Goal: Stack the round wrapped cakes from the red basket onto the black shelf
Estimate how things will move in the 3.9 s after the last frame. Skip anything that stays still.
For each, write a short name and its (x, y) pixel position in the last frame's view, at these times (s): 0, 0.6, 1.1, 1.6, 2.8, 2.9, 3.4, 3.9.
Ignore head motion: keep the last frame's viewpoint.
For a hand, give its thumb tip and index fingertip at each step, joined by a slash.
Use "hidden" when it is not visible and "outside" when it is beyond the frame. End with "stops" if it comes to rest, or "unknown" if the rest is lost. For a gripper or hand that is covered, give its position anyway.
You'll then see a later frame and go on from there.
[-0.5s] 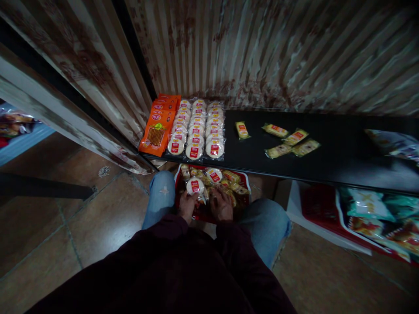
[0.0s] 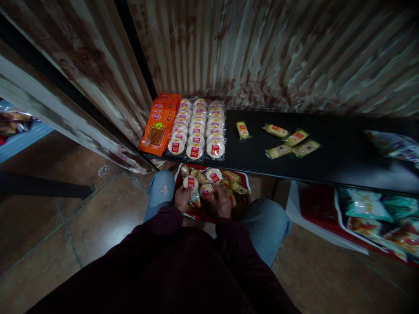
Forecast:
round white wrapped cake with red label: (194, 184) (193, 181) (189, 175) (193, 183) (205, 191) (204, 191) (197, 192) (193, 187)
round white wrapped cake with red label: (214, 175) (214, 175) (214, 175) (214, 175) (214, 175) (214, 175) (201, 180) (210, 179)
round white wrapped cake with red label: (207, 191) (215, 190) (204, 194) (216, 188) hidden hidden hidden hidden
right hand: (212, 193)/(212, 185) (225, 194)/(227, 190) (210, 198)/(211, 192) (219, 195)/(219, 193) (213, 193)/(208, 186) (215, 193)/(210, 188) (208, 185)/(208, 179) (220, 187)/(219, 183)

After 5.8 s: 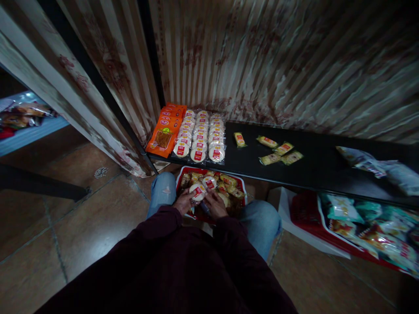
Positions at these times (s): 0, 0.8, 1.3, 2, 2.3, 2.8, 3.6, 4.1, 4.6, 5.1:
round white wrapped cake with red label: (197, 192) (204, 193) (204, 192) (194, 190) (195, 191) (198, 190) (204, 191) (203, 191) (199, 183) (198, 164)
left hand: (198, 191)/(196, 190) (200, 197)/(198, 194) (196, 195)/(196, 194) (195, 192)/(197, 189) (194, 192)/(197, 189) (193, 189)/(199, 191) (199, 197)/(196, 193) (197, 196)/(195, 191) (195, 185)/(191, 184) (193, 168)/(189, 164)

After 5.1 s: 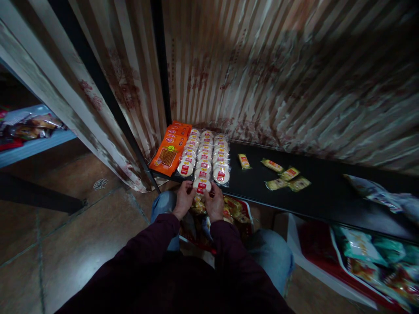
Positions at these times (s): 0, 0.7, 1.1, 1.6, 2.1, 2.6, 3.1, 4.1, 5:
round white wrapped cake with red label: (202, 186) (202, 180) (203, 179) (203, 178) (203, 177) (203, 177) (204, 176) (205, 172) (205, 170)
left hand: (196, 190)/(193, 185) (196, 184)/(196, 179) (195, 182)/(195, 176) (197, 181)/(196, 173) (200, 185)/(204, 177) (204, 185)/(206, 177) (204, 184)/(206, 174) (204, 180)/(207, 170) (205, 177)/(207, 168)
right hand: (205, 189)/(210, 183) (206, 185)/(210, 178) (206, 184)/(212, 176) (206, 182)/(211, 173) (207, 183)/(210, 174) (221, 176)/(224, 167) (219, 174)/(221, 165) stops

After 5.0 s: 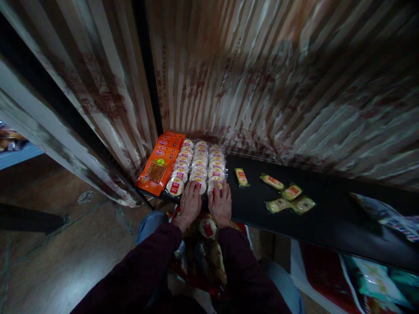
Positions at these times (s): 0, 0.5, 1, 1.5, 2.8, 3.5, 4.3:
round white wrapped cake with red label: (208, 228) (208, 228) (208, 228) (208, 228) (205, 229) (199, 227) (203, 234)
left hand: (197, 197)/(199, 185) (197, 195)/(200, 185) (197, 197)/(202, 188) (196, 200)/(202, 191) (190, 247)/(200, 236) (190, 242)/(196, 231) (193, 247)/(195, 236)
right hand: (213, 193)/(214, 182) (212, 193)/(214, 182) (212, 193)/(217, 181) (214, 197)/(222, 185) (212, 237)/(213, 223) (204, 232)/(203, 224) (209, 240)/(209, 235)

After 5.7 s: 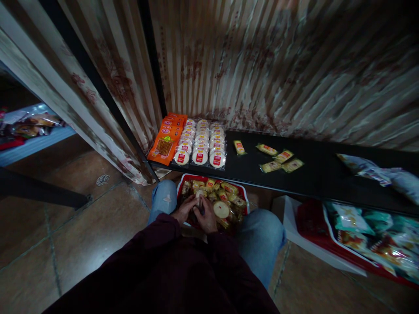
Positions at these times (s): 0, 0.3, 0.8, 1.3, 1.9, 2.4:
left hand: (199, 199)/(199, 196) (194, 194)/(199, 194) (191, 191)/(199, 194) (200, 203)/(199, 196) stops
right hand: (195, 207)/(198, 196) (199, 206)/(200, 197) (202, 205)/(201, 199) (200, 202)/(201, 196) (208, 202)/(209, 195) unknown

